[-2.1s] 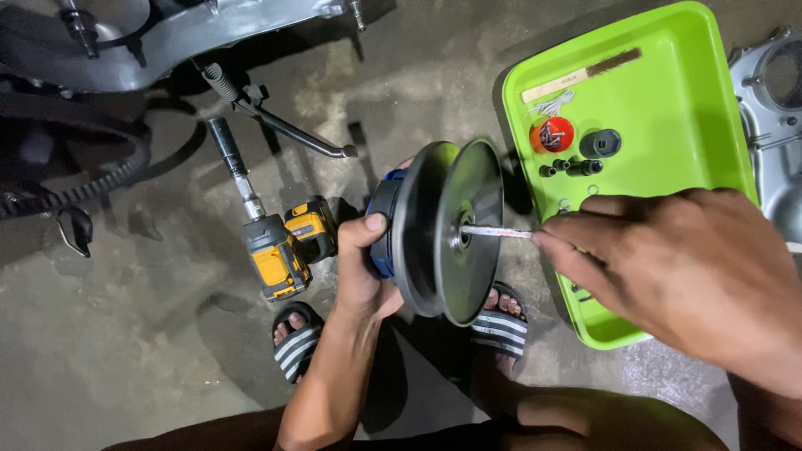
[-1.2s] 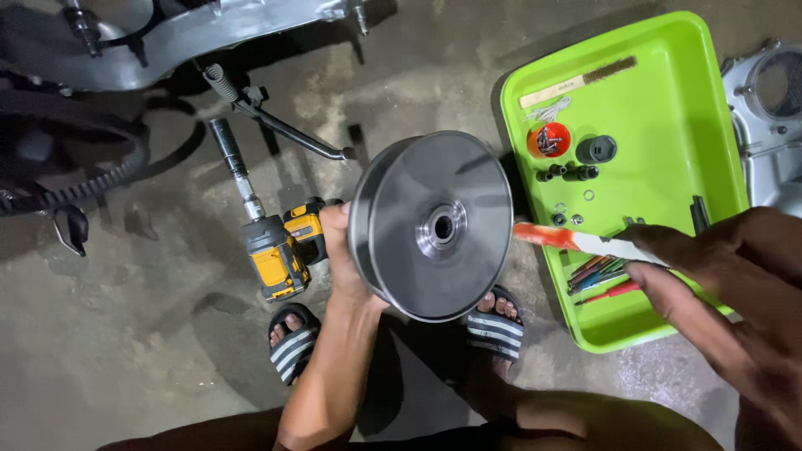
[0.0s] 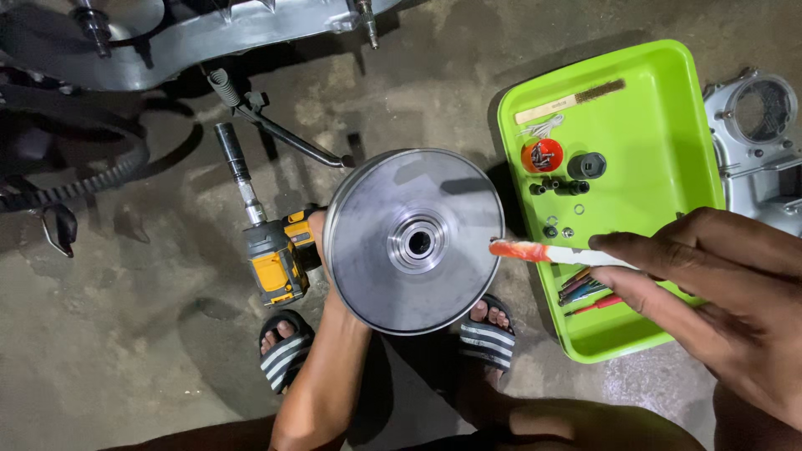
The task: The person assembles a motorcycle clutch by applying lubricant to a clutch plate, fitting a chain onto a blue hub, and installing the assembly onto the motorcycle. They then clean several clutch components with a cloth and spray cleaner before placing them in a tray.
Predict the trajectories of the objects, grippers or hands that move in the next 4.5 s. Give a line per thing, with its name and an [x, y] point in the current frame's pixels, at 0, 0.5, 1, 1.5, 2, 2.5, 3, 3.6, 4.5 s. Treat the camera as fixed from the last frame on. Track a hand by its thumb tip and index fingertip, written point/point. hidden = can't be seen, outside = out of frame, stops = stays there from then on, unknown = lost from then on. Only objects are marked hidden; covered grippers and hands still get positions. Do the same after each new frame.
metal clutch pulley assembly with blue hub: [414, 242] [418, 242] [417, 247] [398, 277] [399, 221] [368, 223] [372, 211] [375, 176] [387, 95]
long white applicator stick with red greased tip: [589, 257] [596, 266] [630, 256] [658, 136] [558, 169] [492, 191] [488, 179] [467, 188] [467, 188]
left hand: [338, 213]/[376, 198] [344, 218]/[384, 196] [339, 221]/[392, 187] [311, 248]/[433, 196] [314, 217]/[368, 190] [311, 204]/[357, 183] [310, 200]/[360, 184] [299, 187]/[363, 158] [350, 139]/[384, 119]
right hand: [619, 296]/[605, 238] [616, 299]/[607, 243] [649, 276]/[642, 272] [671, 171]/[657, 168] [486, 240]/[486, 225] [498, 149]/[497, 156] [503, 158]/[492, 155] [491, 207]/[480, 210] [432, 120]/[416, 91]

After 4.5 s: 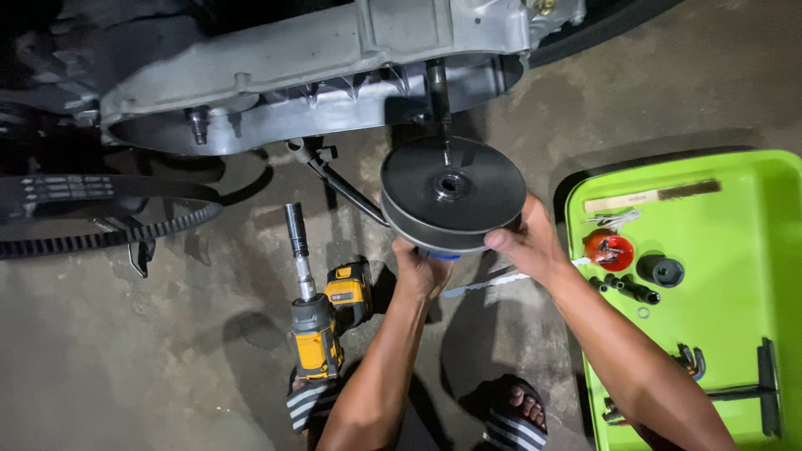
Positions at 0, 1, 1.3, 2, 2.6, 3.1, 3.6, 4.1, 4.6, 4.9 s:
metal clutch pulley assembly with blue hub: [452, 198] [473, 346] [461, 340] [448, 345] stops
black toothed drive belt: [100, 215] [100, 215] [100, 215] [100, 215] outside outside outside [460, 409] [463, 385] [464, 393]
left hand: [408, 227]/[445, 206] [504, 384]/[460, 321] [491, 376]/[453, 320] [480, 366]/[455, 315] outside unknown
right hand: [495, 239]/[483, 193] [510, 392]/[531, 404] [502, 373]/[519, 372] [224, 249]/[219, 196] [23, 320]/[6, 277] outside [471, 423]/[482, 405] [502, 357]/[513, 337] [504, 351]/[510, 337] [493, 357]/[499, 334]

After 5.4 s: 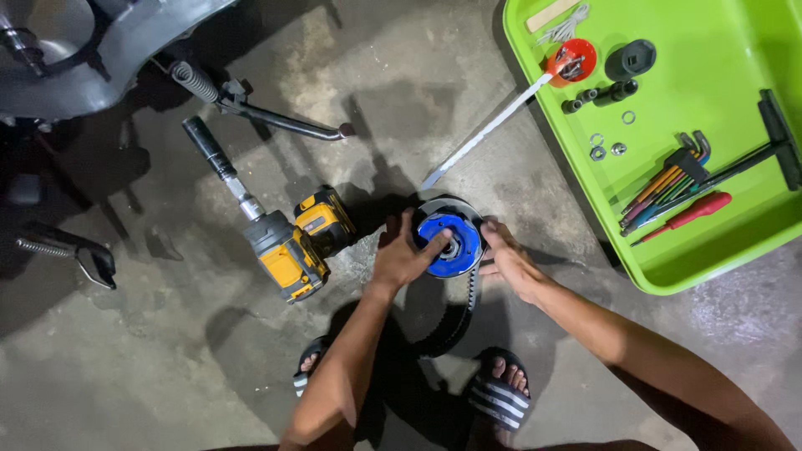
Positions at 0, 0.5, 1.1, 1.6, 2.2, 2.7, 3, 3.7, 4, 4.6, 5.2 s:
metal clutch pulley assembly with blue hub: [446, 241] [449, 240] [442, 240] [462, 263] [462, 286] [469, 286] [467, 284] [472, 285] [470, 290] [470, 285] [474, 271]
black toothed drive belt: [432, 288] [398, 294] [398, 294] [398, 294] [398, 294] [404, 325] [400, 322] [397, 328] [390, 355] [383, 364] [408, 392]
left hand: [453, 241]/[406, 209] [467, 253]/[405, 206] [457, 263]/[421, 204] [472, 289]/[458, 216] [465, 310]/[429, 300] [460, 304]/[457, 296] [461, 303]/[453, 296] [464, 302]/[452, 292] [462, 300]/[452, 292] [461, 295]/[446, 288] [461, 277]/[447, 268]
right hand: [486, 228]/[484, 225] [435, 201]/[448, 184] [425, 205]/[448, 191] [472, 219]/[486, 222] [444, 235]/[456, 236] [448, 236]/[458, 236] [450, 234]/[462, 233] [453, 236]/[465, 234] [435, 252]/[454, 245] [448, 241]/[464, 235] [469, 224]/[490, 229]

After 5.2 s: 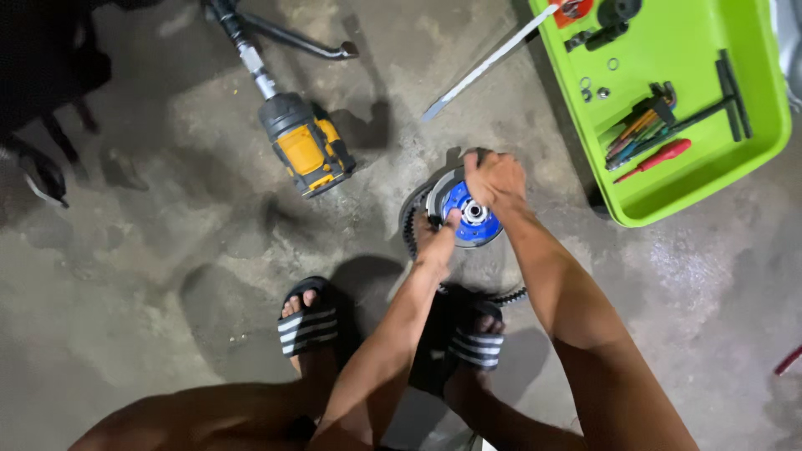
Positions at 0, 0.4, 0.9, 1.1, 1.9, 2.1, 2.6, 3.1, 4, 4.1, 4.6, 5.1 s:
metal clutch pulley assembly with blue hub: [469, 207] [489, 186] [491, 184] [486, 189] [480, 188] [484, 185] [482, 191] [492, 184] [572, 162] [575, 131] [514, 52] [400, 51]
black toothed drive belt: [461, 247] [447, 197] [467, 220] [477, 228] [462, 257] [435, 251] [427, 257] [444, 271] [407, 207] [371, 204] [224, 84] outside
left hand: [457, 211]/[440, 206] [480, 185]/[465, 178] [488, 152]/[473, 148] [466, 157]/[456, 161] [430, 181]/[444, 187] [441, 192]/[447, 198] [444, 207]/[448, 212] [457, 200]/[466, 209] [555, 200]/[504, 187] [564, 179]/[504, 160] [511, 46]/[432, 57] outside
right hand: [472, 151]/[487, 162] [514, 137]/[521, 155] [515, 133]/[518, 149] [533, 143]/[530, 155] [526, 209]/[491, 215] [495, 225]/[475, 223] [449, 226]/[467, 227] [458, 232]/[468, 237] [649, 172]/[629, 130] [676, 142]/[654, 93] [580, 63]/[555, 19] [440, 36]/[398, 21]

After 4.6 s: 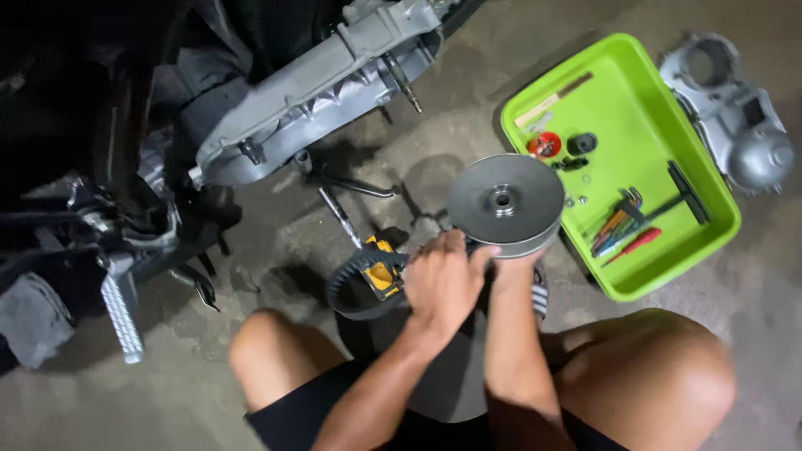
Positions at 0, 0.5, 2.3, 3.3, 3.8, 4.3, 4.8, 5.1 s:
metal clutch pulley assembly with blue hub: [505, 204] [435, 207] [419, 202] [425, 131] [424, 124] [415, 111] [412, 100] [409, 95]
black toothed drive belt: [380, 283] [317, 262] [329, 285] [324, 188] [324, 173] [321, 166] [313, 159] [309, 151]
left hand: [494, 248]/[458, 247] [441, 228]/[401, 231] [422, 211]/[394, 238] [402, 151]/[383, 156] [387, 126]/[372, 147] [376, 120]/[367, 131] [366, 111]/[350, 136] [364, 100]/[349, 128]
right hand: [546, 210]/[526, 187] [459, 197]/[432, 190] [444, 223]/[420, 232] [472, 113]/[437, 104] [467, 106]/[434, 101] [467, 97]/[436, 98] [467, 90]/[433, 94] [463, 85]/[428, 89]

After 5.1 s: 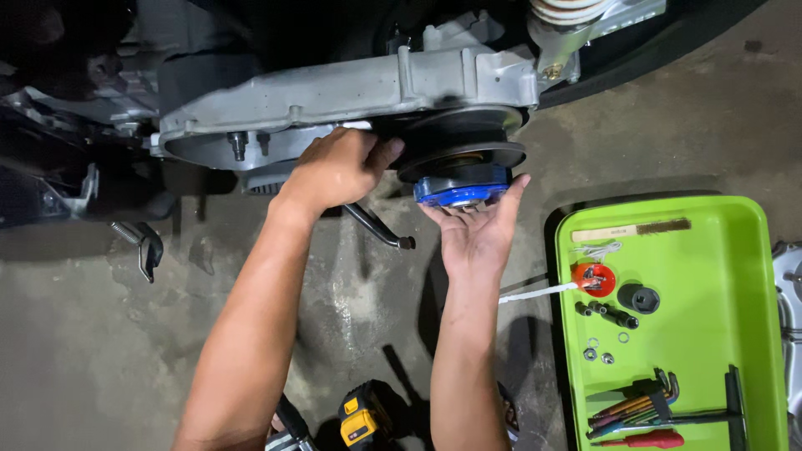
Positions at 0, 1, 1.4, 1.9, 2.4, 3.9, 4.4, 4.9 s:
metal clutch pulley assembly with blue hub: [461, 159] [458, 150] [458, 151] [460, 152] [466, 149] [471, 151] [464, 150] [464, 140]
black toothed drive belt: [305, 172] [294, 157] [286, 156] [307, 162] [322, 161] [323, 146] [325, 140] [329, 139]
left hand: [399, 144]/[371, 164] [393, 129]/[379, 140] [391, 128]/[372, 141] [391, 133]/[363, 129] [255, 184]/[227, 177] [216, 143]/[286, 149] [212, 134]/[283, 134] [216, 135]/[285, 133]
right hand: [531, 185]/[489, 160] [526, 171]/[492, 145] [523, 168]/[492, 144] [523, 167]/[490, 146] [524, 164]/[483, 145] [527, 166]/[465, 151] [520, 165]/[460, 147] [520, 155]/[463, 142]

